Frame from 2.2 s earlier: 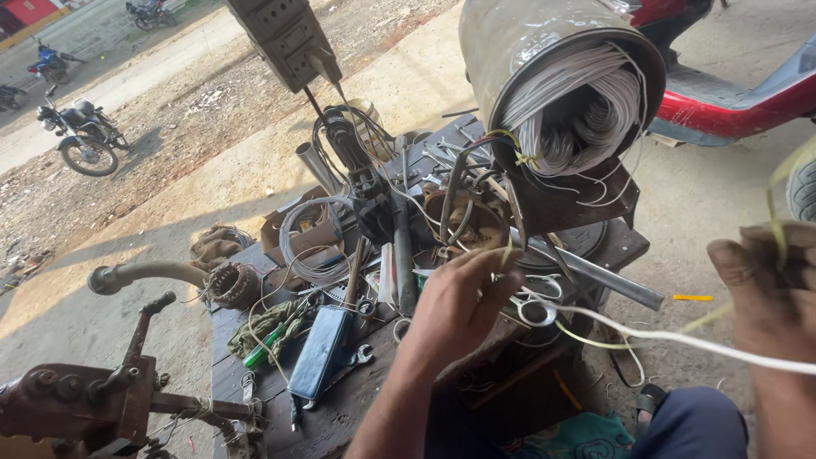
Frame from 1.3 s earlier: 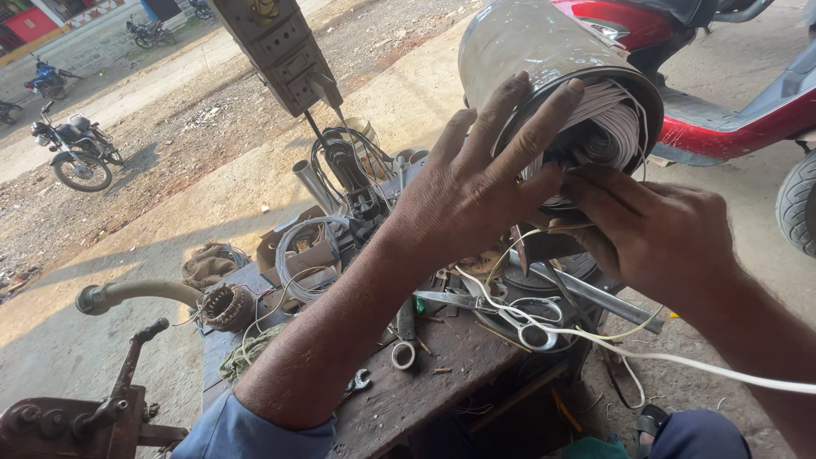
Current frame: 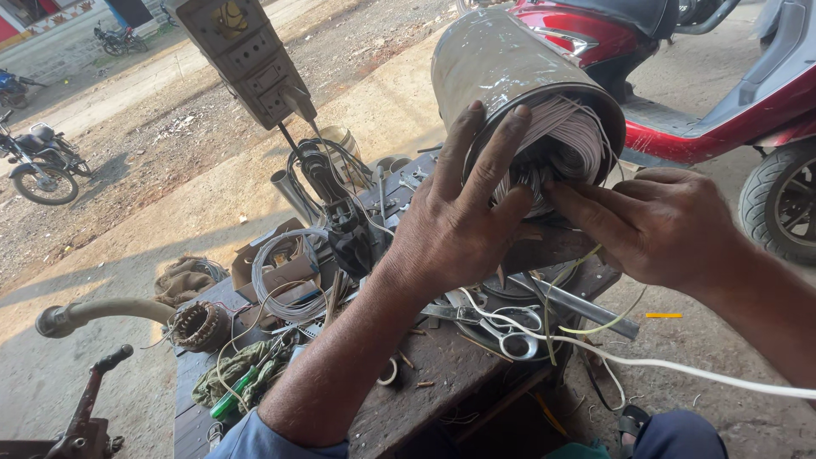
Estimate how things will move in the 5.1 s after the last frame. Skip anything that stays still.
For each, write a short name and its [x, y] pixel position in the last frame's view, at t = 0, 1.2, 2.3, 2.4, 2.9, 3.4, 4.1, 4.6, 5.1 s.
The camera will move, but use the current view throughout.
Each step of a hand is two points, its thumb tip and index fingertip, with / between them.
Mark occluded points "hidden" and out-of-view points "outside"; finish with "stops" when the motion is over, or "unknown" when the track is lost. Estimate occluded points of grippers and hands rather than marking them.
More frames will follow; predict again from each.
thin yellow binding strip: [594, 251] [584, 221] [585, 269] [600, 269] [602, 266] [617, 272] [611, 273] [629, 266] [616, 256]
left hand: [529, 221]/[509, 207] [537, 215]/[551, 163] [537, 218]/[558, 173] [537, 222]/[559, 172] [519, 225]/[533, 220] [527, 226]/[533, 227] [526, 229]/[536, 221] [523, 228]/[538, 207] [525, 229]/[544, 203]
right hand: [578, 226]/[554, 186] [578, 223]/[572, 203] [551, 262]/[560, 210] [549, 261]/[560, 210] [558, 254]/[565, 217] [571, 236]/[572, 213] [556, 243]/[575, 212] [570, 265]/[561, 209] [559, 249]/[560, 208]

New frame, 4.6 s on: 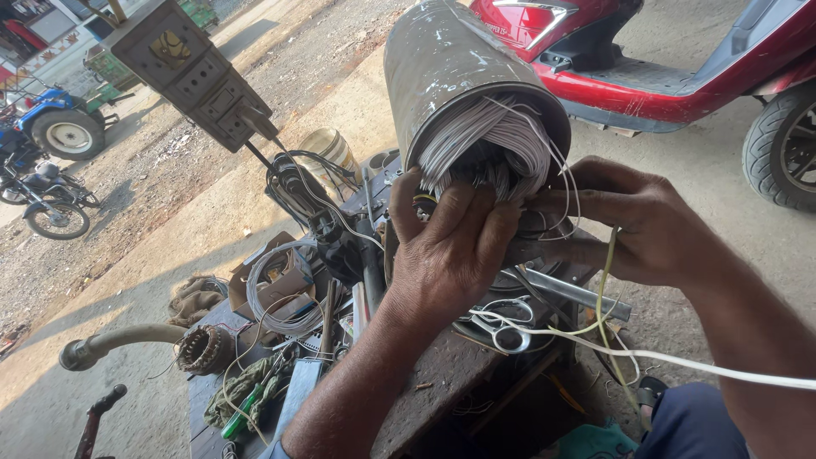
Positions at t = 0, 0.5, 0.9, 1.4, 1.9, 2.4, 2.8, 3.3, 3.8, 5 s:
thin yellow binding strip: [611, 250] [597, 240] [583, 232] [586, 220] [571, 206] [590, 203] [567, 176] [580, 183] [593, 231] [618, 237]
left hand: [500, 222]/[510, 200] [503, 222]/[514, 196] [500, 226]/[513, 205] [502, 233]/[521, 218] [497, 228]/[518, 212] [506, 211]/[511, 190] [503, 209]/[518, 181] [511, 220]/[511, 204] [507, 223]/[513, 213] [522, 224]/[525, 215]
right hand: [552, 254]/[535, 198] [539, 239]/[535, 197] [541, 239]/[518, 192] [559, 224]/[530, 198] [554, 204]/[526, 191] [544, 194]/[558, 165] [553, 184]/[550, 165] [549, 181]/[553, 161] [555, 205]/[546, 185] [573, 217]/[570, 170]

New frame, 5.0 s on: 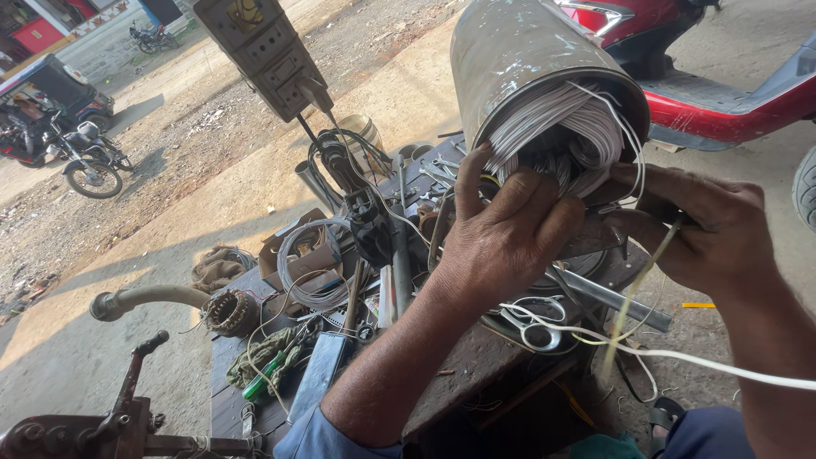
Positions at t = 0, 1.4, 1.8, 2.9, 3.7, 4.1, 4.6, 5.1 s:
thin yellow binding strip: [663, 245] [646, 244] [632, 238] [603, 267] [624, 270] [611, 258] [625, 213] [608, 174]
left hand: [565, 221]/[570, 212] [542, 219]/[569, 209] [544, 223]/[559, 203] [553, 238]/[569, 188] [553, 230]/[553, 230] [542, 226]/[544, 224] [543, 222]/[549, 218] [536, 218]/[547, 207]
right hand: [617, 221]/[621, 172] [599, 221]/[617, 153] [599, 208]/[610, 194] [574, 220]/[595, 212] [577, 223]/[587, 212] [575, 217]/[586, 203] [588, 173]/[602, 155] [584, 185]/[578, 113]

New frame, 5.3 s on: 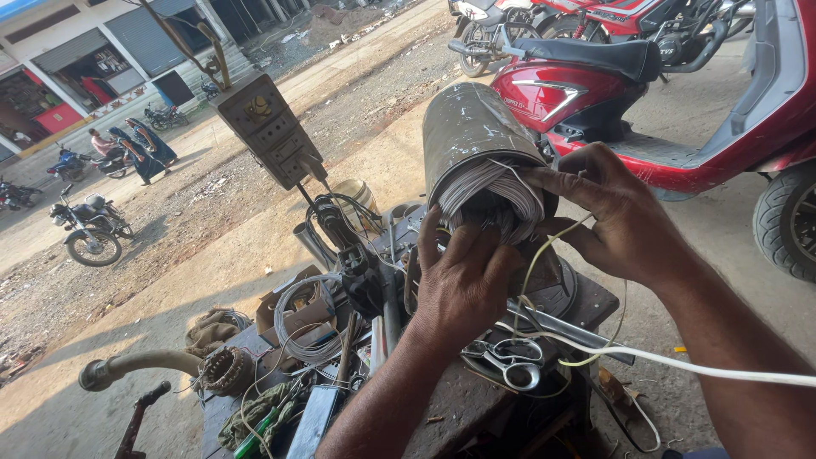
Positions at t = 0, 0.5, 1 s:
thin yellow binding strip: [571, 227] [584, 227] [596, 223]
left hand: [518, 270]/[512, 267] [502, 267]/[529, 235] [518, 264]/[545, 233]
right hand: [541, 235]/[523, 174] [541, 242]/[523, 175] [555, 223]/[527, 172]

